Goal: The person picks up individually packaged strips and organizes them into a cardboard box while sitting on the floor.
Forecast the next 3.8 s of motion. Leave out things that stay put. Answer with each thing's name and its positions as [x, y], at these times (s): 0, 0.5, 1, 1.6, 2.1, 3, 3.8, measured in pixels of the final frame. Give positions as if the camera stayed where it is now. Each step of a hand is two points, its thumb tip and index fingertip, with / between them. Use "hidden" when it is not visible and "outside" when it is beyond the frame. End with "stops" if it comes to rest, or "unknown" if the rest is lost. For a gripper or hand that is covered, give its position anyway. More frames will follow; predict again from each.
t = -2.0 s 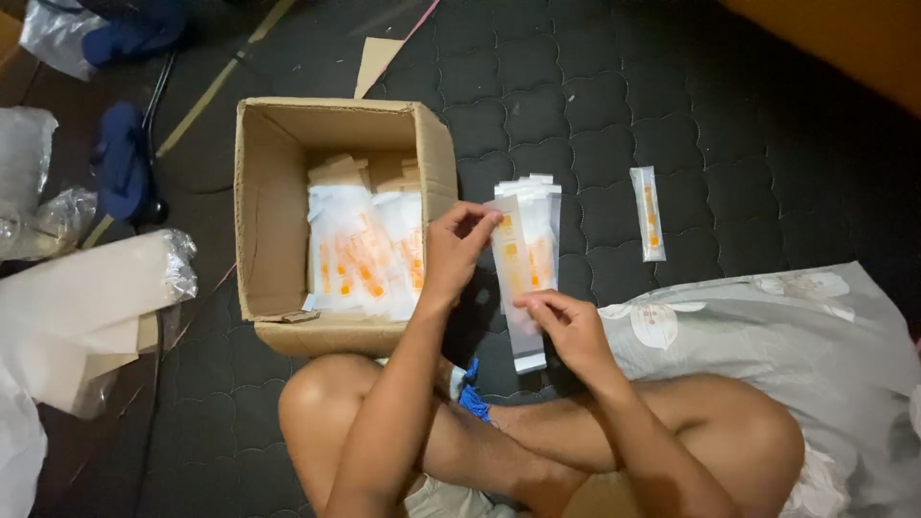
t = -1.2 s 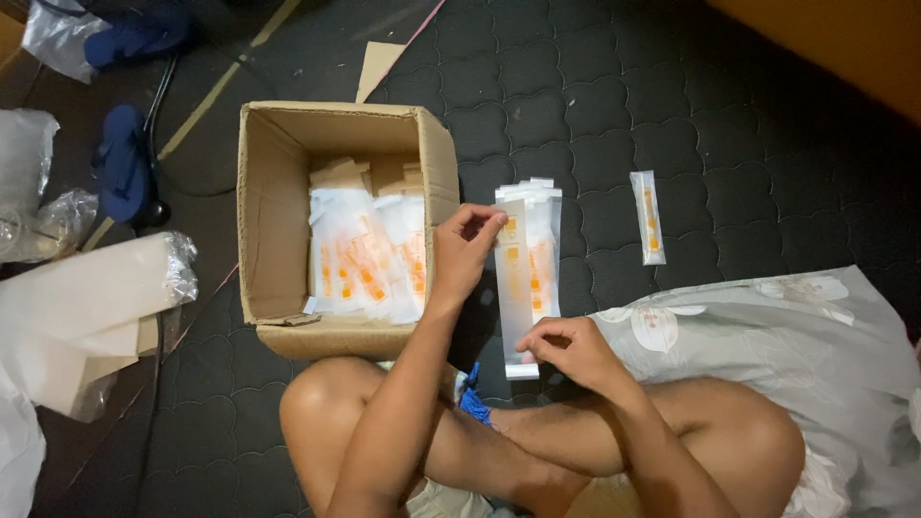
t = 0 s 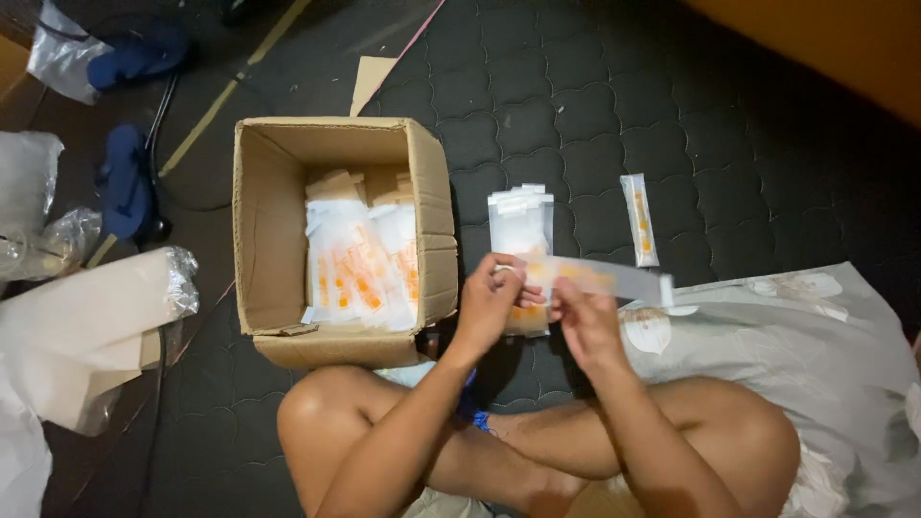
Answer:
translucent strip packet with orange print: [587, 278] [584, 262] [562, 250] [563, 250] [574, 250] [533, 285] [509, 286]
left hand: [520, 274]/[521, 266] [492, 264]/[505, 261] [467, 253]/[482, 239] [468, 252]/[483, 239] [479, 261]/[493, 250] [523, 254]/[521, 252] [495, 224]/[495, 229]
right hand: [560, 282]/[563, 288] [587, 265]/[590, 264] [625, 256]/[630, 251] [627, 255]/[631, 251] [639, 250]/[649, 248] [534, 303]/[548, 273] [520, 368]/[511, 346]

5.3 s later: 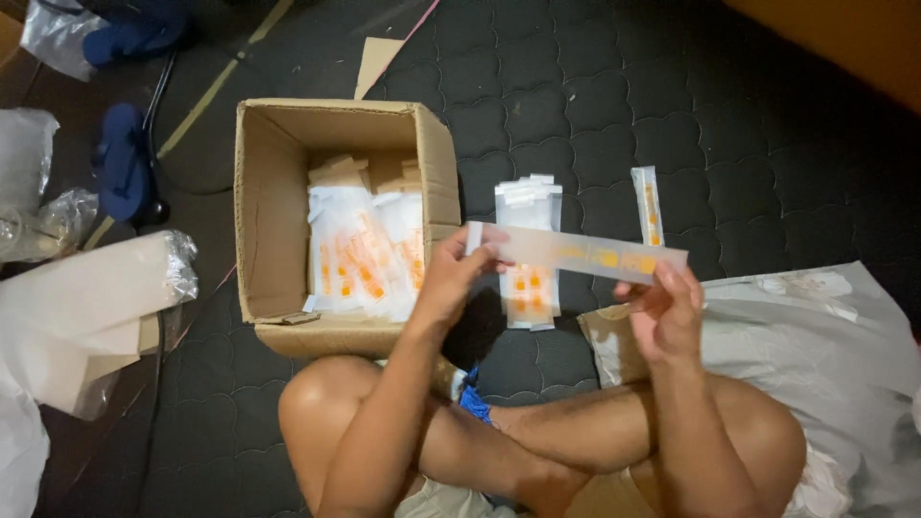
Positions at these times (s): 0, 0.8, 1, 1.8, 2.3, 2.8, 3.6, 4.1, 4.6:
translucent strip packet with orange print: [577, 253] [565, 258] [544, 248] [547, 244] [550, 244] [587, 314] [535, 291] [530, 284] [531, 284]
left hand: [496, 247]/[500, 236] [486, 254]/[487, 250] [467, 246]/[469, 247] [471, 238]/[473, 235] [473, 242]/[475, 238] [538, 348]/[553, 329] [517, 219]/[515, 217] [522, 213]/[518, 210] [518, 212]/[516, 209]
right hand: [663, 264]/[655, 258] [627, 256]/[632, 251] [648, 251]/[653, 247] [636, 252]/[638, 245] [640, 250]/[643, 243] [633, 252]/[644, 247] [539, 320]/[545, 288] [527, 341]/[524, 323] [531, 340]/[525, 325]

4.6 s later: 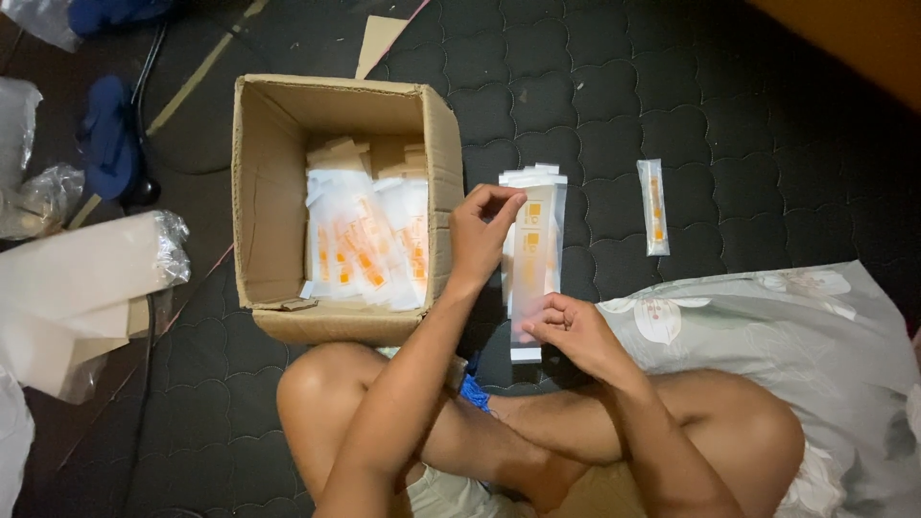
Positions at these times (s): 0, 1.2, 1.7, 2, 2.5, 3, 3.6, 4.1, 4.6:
translucent strip packet with orange print: [532, 273] [562, 265] [523, 249] [524, 250] [526, 258] [534, 247] [514, 242] hidden hidden
left hand: [523, 199]/[521, 196] [554, 249]/[554, 242] [516, 201]/[512, 202] [518, 203]/[514, 204] [522, 215]/[517, 218] [530, 242]/[502, 201] [486, 231]/[463, 166] [318, 210]/[315, 192] [308, 209]/[311, 187]
right hand: [530, 329]/[524, 314] [584, 263]/[564, 258] [546, 311]/[531, 317] [542, 330]/[534, 346] [534, 323]/[528, 337] [539, 319]/[543, 307] [506, 290]/[512, 269] [358, 225]/[366, 222] [348, 222]/[363, 222]

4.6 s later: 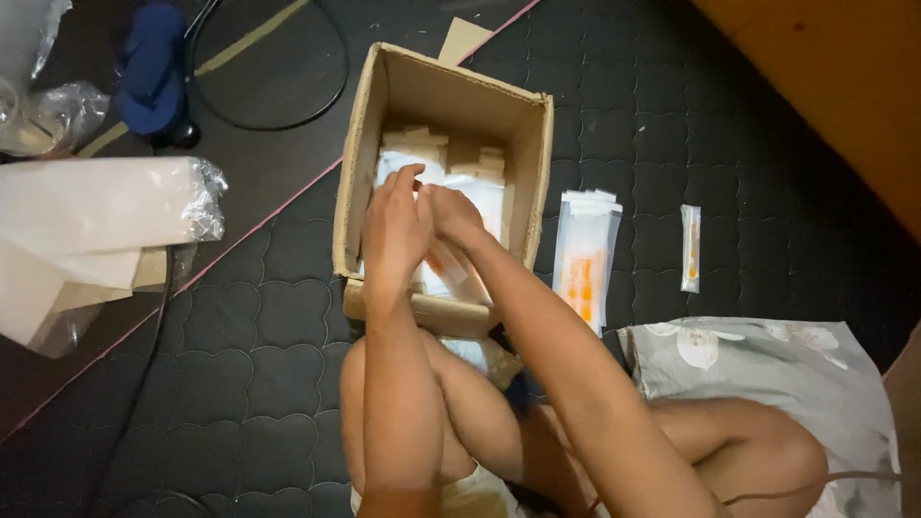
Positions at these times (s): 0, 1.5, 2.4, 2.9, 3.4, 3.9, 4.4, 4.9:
translucent strip packet with orange print: [443, 259] [640, 261] [643, 269] [639, 268] [637, 270] [654, 308] [620, 330] [633, 286]
left hand: [424, 191]/[424, 170] [622, 243]/[626, 242] [600, 247]/[606, 251] [594, 247]/[599, 250] [575, 264]/[580, 260] [603, 303]/[611, 273] [654, 250]/[653, 241] [633, 204]/[630, 204]
right hand: [415, 213]/[423, 216] [656, 283]/[652, 273] [709, 286]/[701, 277] [699, 283]/[691, 277] [688, 281]/[690, 274] [691, 258]/[699, 245] [670, 278]/[676, 254] [625, 340]/[614, 319]

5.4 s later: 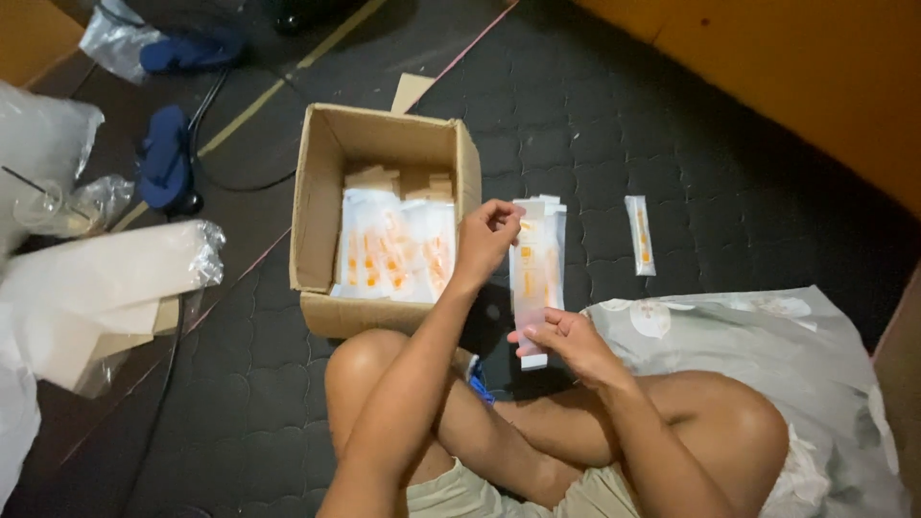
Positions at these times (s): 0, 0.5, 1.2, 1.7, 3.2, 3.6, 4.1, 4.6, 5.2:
translucent strip packet with orange print: [530, 282] [527, 282] [529, 280] [588, 260] [575, 258] [580, 258] [553, 291] [537, 282] [530, 270]
left hand: [517, 219]/[520, 213] [517, 219]/[520, 213] [513, 219]/[518, 213] [507, 252]/[509, 252] [495, 253]/[498, 248] [500, 264]/[503, 263] [525, 277]/[533, 267] [529, 242]/[529, 240] [521, 228]/[521, 226]
right hand: [529, 329]/[521, 323] [526, 329]/[516, 320] [531, 328]/[526, 315] [628, 275]/[629, 273] [609, 264]/[612, 265] [610, 261]/[615, 262] [557, 269]/[562, 261] [536, 287]/[542, 270] [532, 338]/[536, 323]

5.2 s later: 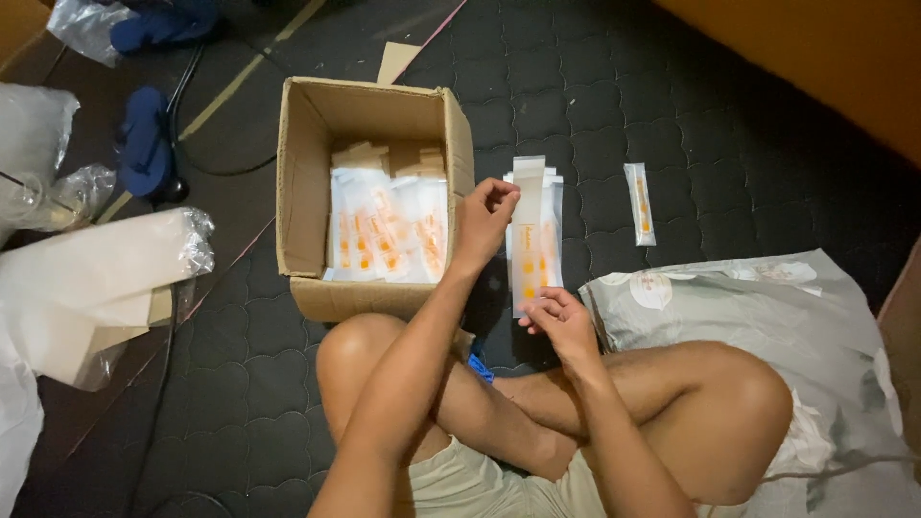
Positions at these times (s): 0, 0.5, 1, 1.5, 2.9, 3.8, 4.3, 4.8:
translucent strip packet with orange print: [527, 239] [522, 236] [533, 262] [535, 260] [524, 270] [586, 271] [583, 253] [575, 248]
left hand: [515, 194]/[516, 193] [506, 194]/[498, 183] [522, 255]/[522, 249] [537, 207]/[537, 204] [530, 195]/[527, 193] [512, 255]/[510, 249] [508, 249]/[508, 245] [502, 245]/[501, 243]
right hand: [530, 308]/[534, 293] [530, 305]/[530, 301] [549, 271]/[548, 282] [535, 225]/[529, 224] [517, 314]/[507, 312] [530, 252]/[531, 244] [521, 251]/[526, 243] [542, 245]/[549, 245]

